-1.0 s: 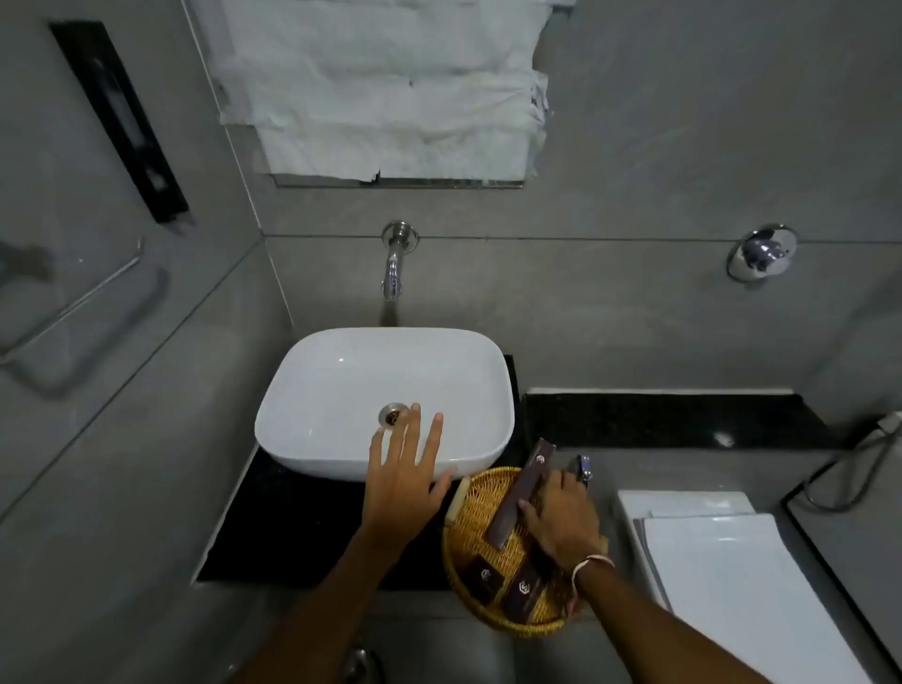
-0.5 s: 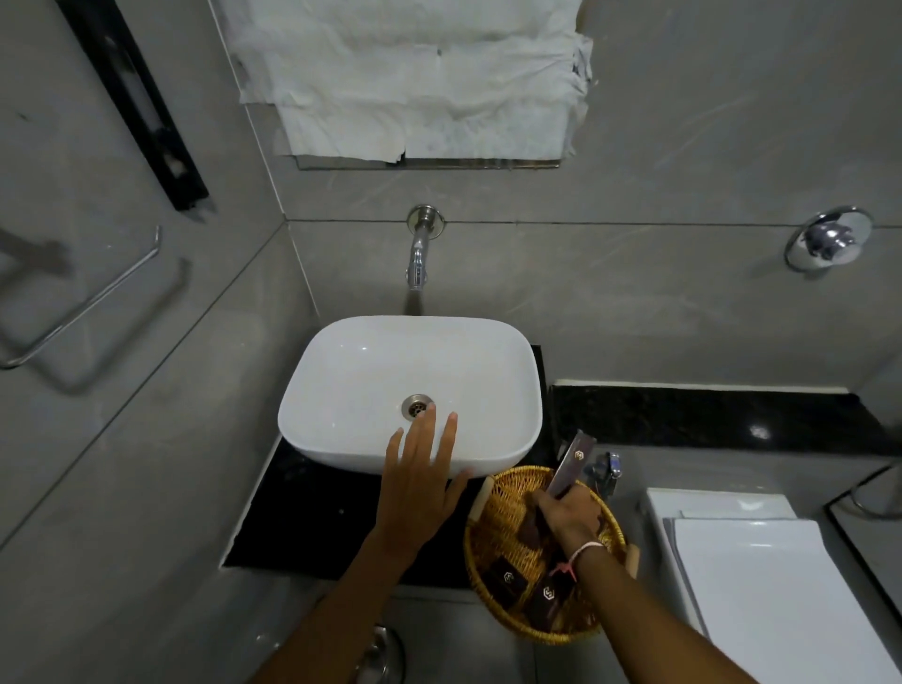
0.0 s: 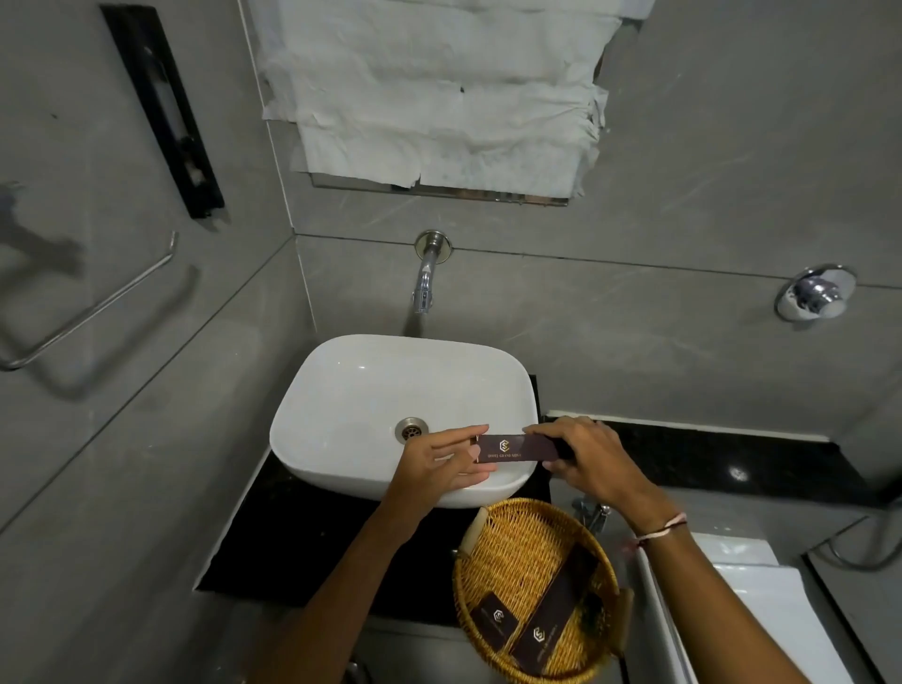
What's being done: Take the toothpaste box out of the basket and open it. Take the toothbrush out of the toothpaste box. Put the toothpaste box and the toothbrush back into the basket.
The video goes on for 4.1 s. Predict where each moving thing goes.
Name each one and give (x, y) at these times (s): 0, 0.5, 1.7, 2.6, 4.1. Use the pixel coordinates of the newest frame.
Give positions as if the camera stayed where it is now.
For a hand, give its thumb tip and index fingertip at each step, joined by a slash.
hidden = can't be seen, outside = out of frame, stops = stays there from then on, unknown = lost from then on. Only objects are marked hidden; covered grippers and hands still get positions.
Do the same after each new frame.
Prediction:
long brown toothpaste box: (521, 448) (528, 420) (505, 377) (298, 653) hidden
white toothbrush: hidden hidden (405, 447) outside (377, 533)
small toothpaste tube: hidden hidden (370, 494) hidden (326, 560)
left hand: (477, 445)/(483, 425) (463, 453)/(465, 438) (375, 469)/(390, 470) outside (330, 543)/(340, 522)
right hand: (545, 465)/(530, 426) (542, 425)/(526, 406) (542, 386)/(504, 363) outside/(276, 675) (379, 571)/(368, 577)

